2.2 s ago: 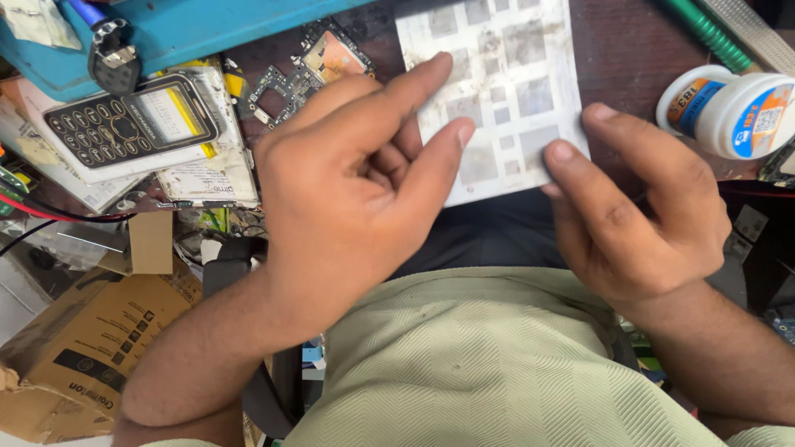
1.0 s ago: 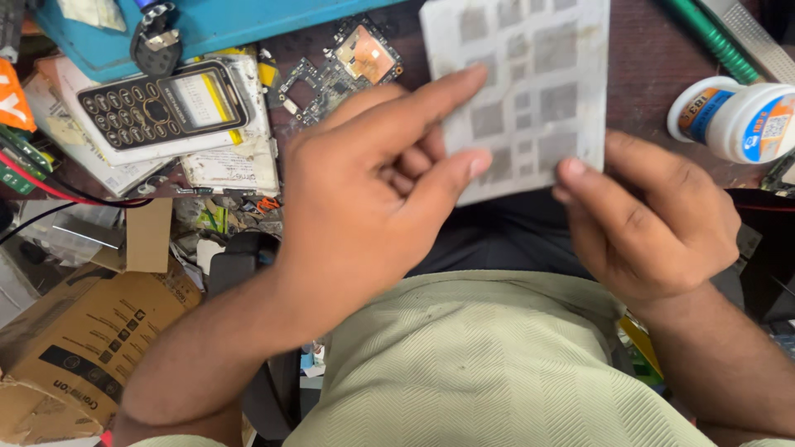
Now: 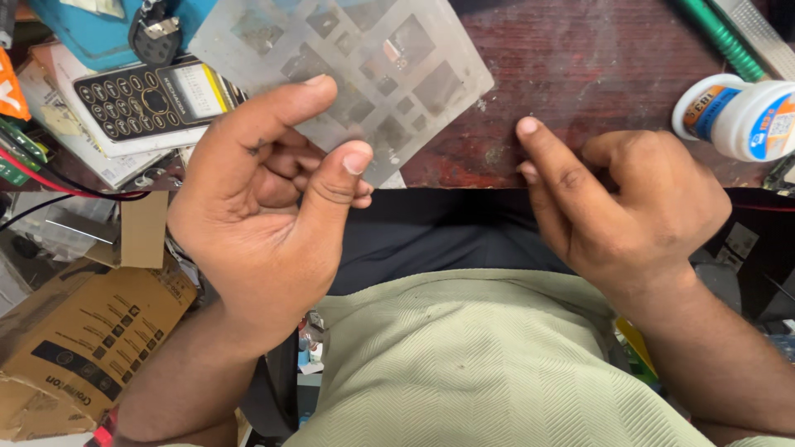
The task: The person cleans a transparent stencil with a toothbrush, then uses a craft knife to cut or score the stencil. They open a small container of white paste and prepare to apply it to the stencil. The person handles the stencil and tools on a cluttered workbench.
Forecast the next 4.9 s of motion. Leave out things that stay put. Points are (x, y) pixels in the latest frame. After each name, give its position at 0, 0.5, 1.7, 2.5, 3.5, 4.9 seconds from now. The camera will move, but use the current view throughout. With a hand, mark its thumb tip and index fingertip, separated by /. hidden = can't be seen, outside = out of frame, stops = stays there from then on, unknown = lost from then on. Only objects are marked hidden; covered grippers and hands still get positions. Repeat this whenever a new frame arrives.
metal reballing stencil: (344, 60) (403, 74) (480, 164) (469, 121) (487, 238) (474, 121)
left hand: (357, 150)/(316, 89) (414, 176)/(369, 105) (471, 176)/(486, 158) (449, 164)/(469, 119) (470, 180)/(529, 230) (459, 197)/(468, 128)
right hand: (533, 160)/(523, 127) (541, 173)/(535, 140) (550, 214)/(547, 180) (528, 204)/(548, 181) (592, 263)/(609, 214) (514, 196)/(545, 159)

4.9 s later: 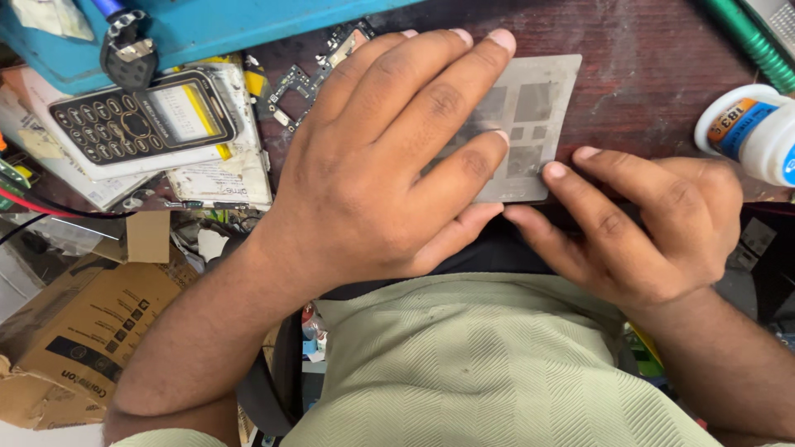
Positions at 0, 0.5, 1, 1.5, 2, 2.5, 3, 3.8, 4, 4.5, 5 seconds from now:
metal reballing stencil: (478, 130) (480, 131) (482, 133) (483, 134) (486, 133) (488, 129) (487, 127) (505, 107) (496, 105) (473, 118) (477, 120)
left hand: (462, 211)/(471, 142) (465, 209)/(470, 147) (478, 221)/(472, 147) (463, 225)/(472, 146) (466, 223)/(473, 146) (465, 221)/(473, 142) (466, 219)/(469, 137) (483, 192)/(490, 126) (486, 194)/(498, 125) (471, 203)/(478, 139) (475, 203)/(481, 135)
right hand: (521, 205)/(554, 169) (520, 206)/(546, 173) (517, 205)/(544, 171) (520, 208)/(548, 170) (519, 209)/(549, 171) (519, 208)/(551, 168) (518, 208)/(551, 167) (537, 183)/(563, 154) (531, 174)/(554, 138) (523, 174)/(573, 136) (500, 180)/(558, 127)

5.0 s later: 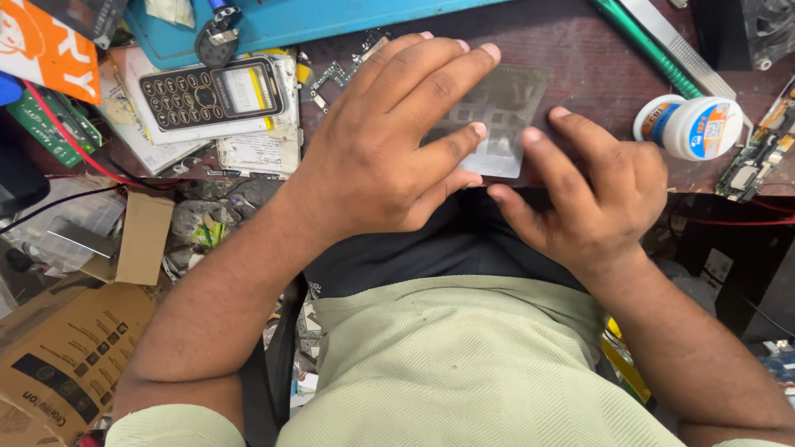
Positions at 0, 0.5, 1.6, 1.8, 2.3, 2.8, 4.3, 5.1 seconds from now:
metal reballing stencil: (470, 120) (448, 101) (468, 119) (470, 120) (473, 124) (475, 123) (477, 123) (488, 127)
left hand: (467, 190)/(473, 131) (465, 189)/(459, 112) (462, 196)/(469, 134) (464, 199)/(466, 138) (460, 204)/(465, 143) (454, 206)/(462, 144) stops
right hand: (488, 180)/(533, 131) (537, 177)/(552, 164) (577, 144)/(513, 129) (579, 144)/(516, 131) (581, 143)/(516, 134) (586, 142)/(518, 134) (589, 144)/(521, 132) (558, 155)/(548, 157)

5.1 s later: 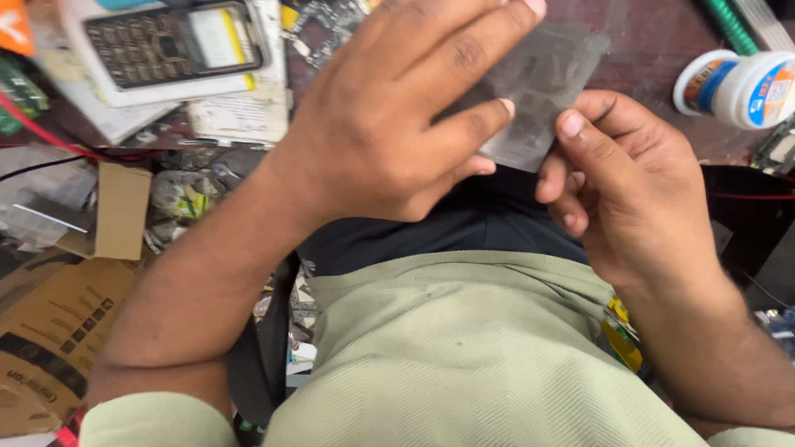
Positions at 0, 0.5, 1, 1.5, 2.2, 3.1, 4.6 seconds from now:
metal reballing stencil: (503, 89) (528, 68) (524, 66) (518, 62) (511, 87) (434, 71) (436, 56)
left hand: (459, 180)/(476, 113) (250, 42)/outside unknown
right hand: (578, 121)/(566, 124) (598, 93)/(589, 103) (595, 91)/(583, 101) (589, 89)/(580, 95) (589, 106)/(567, 107) (620, 102)/(559, 89) (639, 180)/(605, 144)

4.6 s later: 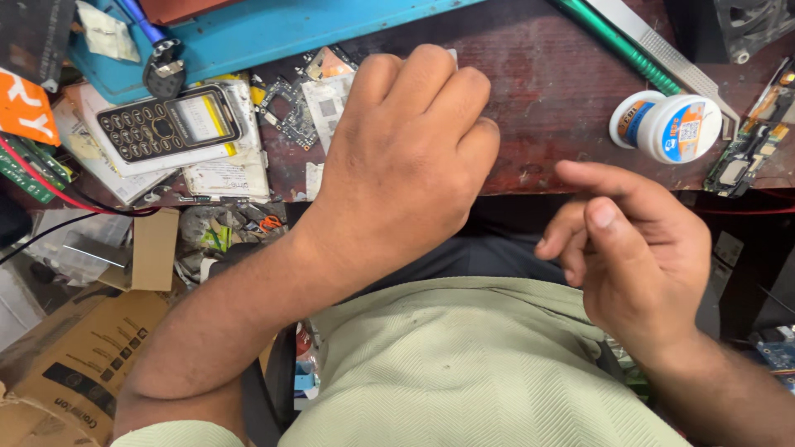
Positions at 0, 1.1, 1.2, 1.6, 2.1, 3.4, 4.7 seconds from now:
metal reballing stencil: (388, 114) (387, 119) (388, 118) (385, 119) (383, 121) (449, 174) (441, 160)
left hand: (472, 150)/(462, 148) (475, 139)/(455, 152) (475, 136)/(457, 147) (468, 140)/(453, 146) (404, 211)/(397, 117) (461, 231)/(465, 157) (432, 206)/(445, 141)
right hand: (601, 207)/(570, 173) (487, 209)/(491, 164) (485, 196)/(489, 155) (494, 179)/(490, 141) (606, 183)/(647, 142) (528, 180)/(516, 178) (500, 199)/(510, 182)

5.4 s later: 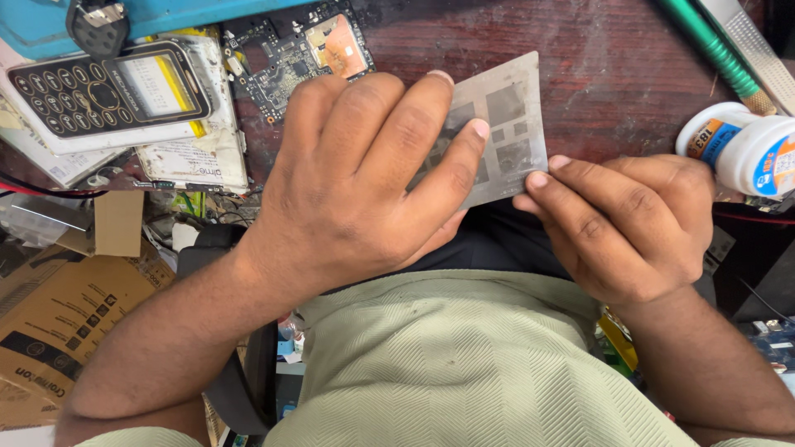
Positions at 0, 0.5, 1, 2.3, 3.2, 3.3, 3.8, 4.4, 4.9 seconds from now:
metal reballing stencil: (457, 145) (459, 147) (436, 145) (458, 142) (453, 142) (448, 141) (432, 133) (384, 99) (414, 92)
left hand: (437, 173)/(460, 129) (434, 171)/(459, 130) (415, 208)/(439, 133) (426, 197)/(455, 126) (437, 203)/(448, 129) (437, 206)/(444, 130) (438, 210)/(437, 120) (410, 204)/(380, 95) (416, 166)/(415, 78)
right hand: (517, 191)/(531, 177) (516, 201)/(536, 186) (510, 205)/(540, 180) (525, 182)/(532, 167) (530, 193)/(538, 181) (529, 195)/(541, 183) (528, 184)/(530, 179) (524, 174)/(529, 168) (534, 138)/(563, 126)

